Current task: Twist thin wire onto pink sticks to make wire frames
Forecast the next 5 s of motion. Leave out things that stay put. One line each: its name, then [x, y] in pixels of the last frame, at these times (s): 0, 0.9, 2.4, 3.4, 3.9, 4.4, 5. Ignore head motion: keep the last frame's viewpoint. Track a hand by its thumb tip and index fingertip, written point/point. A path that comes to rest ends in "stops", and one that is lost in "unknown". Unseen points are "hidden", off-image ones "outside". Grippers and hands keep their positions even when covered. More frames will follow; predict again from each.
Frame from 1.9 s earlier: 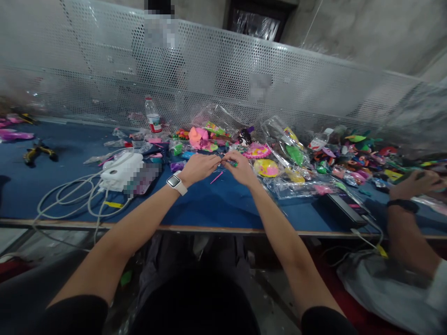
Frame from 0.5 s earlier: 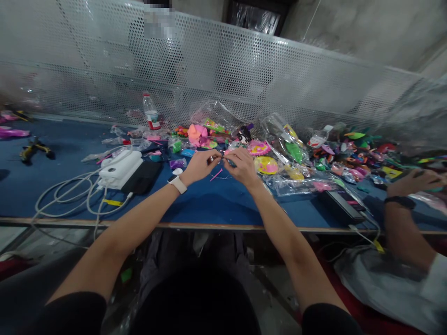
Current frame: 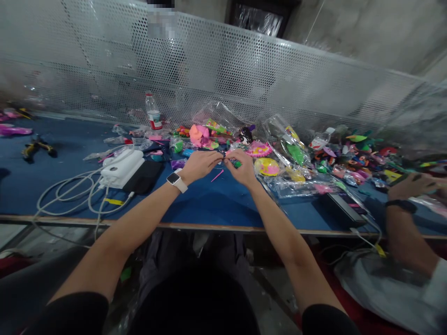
left hand: [220, 160]/[221, 159] [219, 160]/[220, 160] [201, 140]/[201, 144] [216, 151]/[216, 156] [220, 152]/[218, 157] [219, 150]/[217, 153] [214, 148]/[213, 157]
right hand: [224, 159]/[225, 163] [226, 155]/[225, 161] [231, 158]/[229, 155] [231, 151]/[231, 149] [226, 155]/[226, 155] [227, 155]/[226, 152] [232, 151]/[232, 149]

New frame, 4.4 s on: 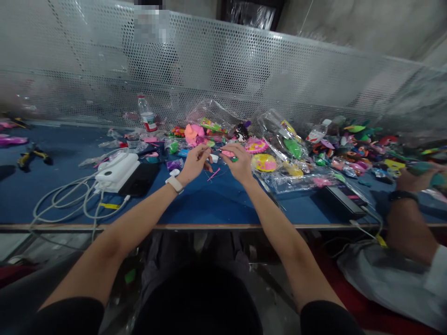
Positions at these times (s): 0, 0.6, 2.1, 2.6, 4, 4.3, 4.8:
dark blue cutting pliers: hidden hidden hidden hidden hidden [154, 153] [140, 111]
left hand: [212, 148]/[211, 152] [207, 147]/[208, 156] [212, 171]/[212, 160] [213, 171]/[213, 159] [165, 146]/[154, 143] [167, 154]/[151, 150] [149, 125]/[139, 118]
right hand: [220, 153]/[220, 150] [226, 149]/[226, 147] [205, 199]/[192, 187] [265, 185]/[266, 187] [264, 189]/[267, 194] [265, 189]/[267, 190] [278, 192]/[280, 193]

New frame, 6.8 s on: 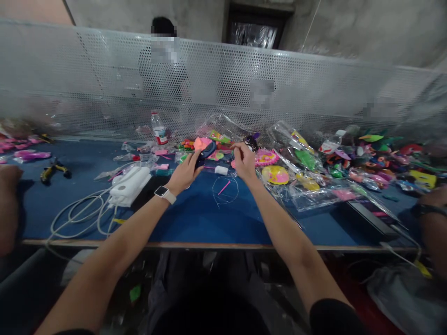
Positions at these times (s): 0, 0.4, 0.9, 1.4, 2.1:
thin wire strand: [227, 151] [223, 156] [220, 162] [225, 159] [228, 156]
dark blue cutting pliers: [205, 154] [212, 161] [213, 160] [215, 161] [217, 164]
left hand: [204, 166]/[200, 148] [208, 171]/[207, 157] [207, 171]/[207, 160] [207, 170]/[207, 162] [210, 173]/[210, 167]
right hand: [235, 147]/[229, 148] [228, 158]/[221, 156] [220, 163]/[216, 166] [226, 158]/[223, 152] [227, 159]/[221, 155]

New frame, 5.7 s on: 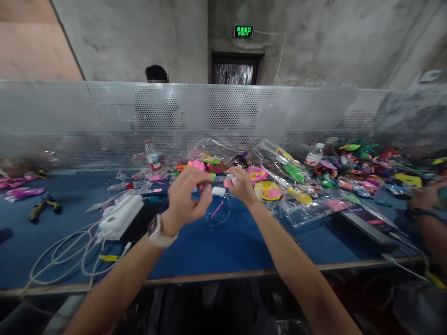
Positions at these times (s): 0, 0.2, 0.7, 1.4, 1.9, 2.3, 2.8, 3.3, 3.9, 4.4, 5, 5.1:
thin wire strand: [220, 176] [213, 182] [211, 184] [214, 183] [212, 185] [214, 184] [212, 188] [207, 187] [217, 210] [220, 212] [217, 210] [216, 209]
right hand: [229, 178]/[224, 174] [219, 182]/[214, 180] [213, 189]/[208, 186] [218, 184]/[214, 186] [215, 184]/[214, 187] [217, 184]/[214, 187] [214, 187]/[211, 191] [218, 185]/[209, 180] [231, 201]/[231, 203] [226, 208]/[227, 212] stops

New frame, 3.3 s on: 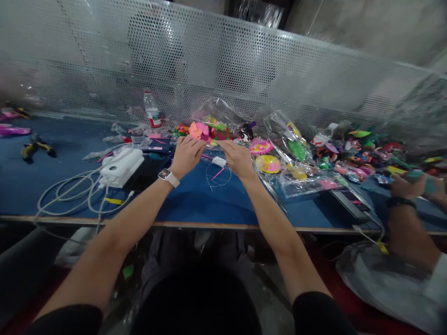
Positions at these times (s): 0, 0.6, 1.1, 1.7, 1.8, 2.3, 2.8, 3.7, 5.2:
thin wire strand: [211, 149] [219, 172] [219, 175] [216, 173] [216, 172] [213, 181] [217, 181] [225, 175] [217, 177]
left hand: [206, 145]/[205, 147] [215, 160]/[212, 161] [213, 171]/[213, 167] [206, 166]/[205, 163] [208, 163]/[204, 164] [214, 159]/[211, 165] [215, 160]/[214, 164] [205, 181]/[210, 174] [219, 157]/[223, 157]
right hand: [223, 148]/[213, 142] [234, 164]/[233, 167] [227, 171]/[227, 176] [227, 173]/[226, 178] [227, 172]/[226, 177] [226, 173]/[226, 178] [225, 172]/[225, 178] [234, 165]/[230, 168] [231, 168]/[226, 169]

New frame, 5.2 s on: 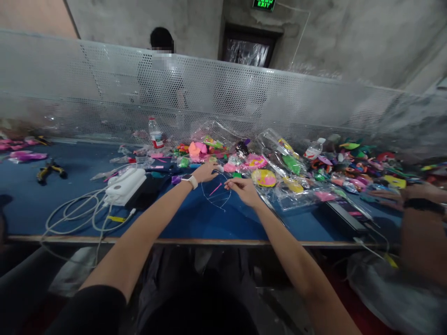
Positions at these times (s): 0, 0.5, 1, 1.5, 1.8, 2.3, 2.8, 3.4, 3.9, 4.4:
left hand: [218, 174]/[221, 173] [206, 166]/[213, 175] [210, 174]/[211, 179] [211, 177]/[212, 181] [216, 180]/[215, 181] [213, 177]/[213, 176] [209, 171]/[208, 173] [212, 175]/[209, 178] [213, 177]/[208, 181] [212, 179]/[209, 182]
right hand: [227, 184]/[223, 185] [228, 180]/[224, 181] [222, 187]/[220, 189] [214, 174]/[211, 173] [216, 179]/[210, 175] [217, 178]/[210, 177] [223, 168]/[225, 164] [223, 168]/[224, 176] [218, 172]/[221, 179] [219, 174]/[222, 180]

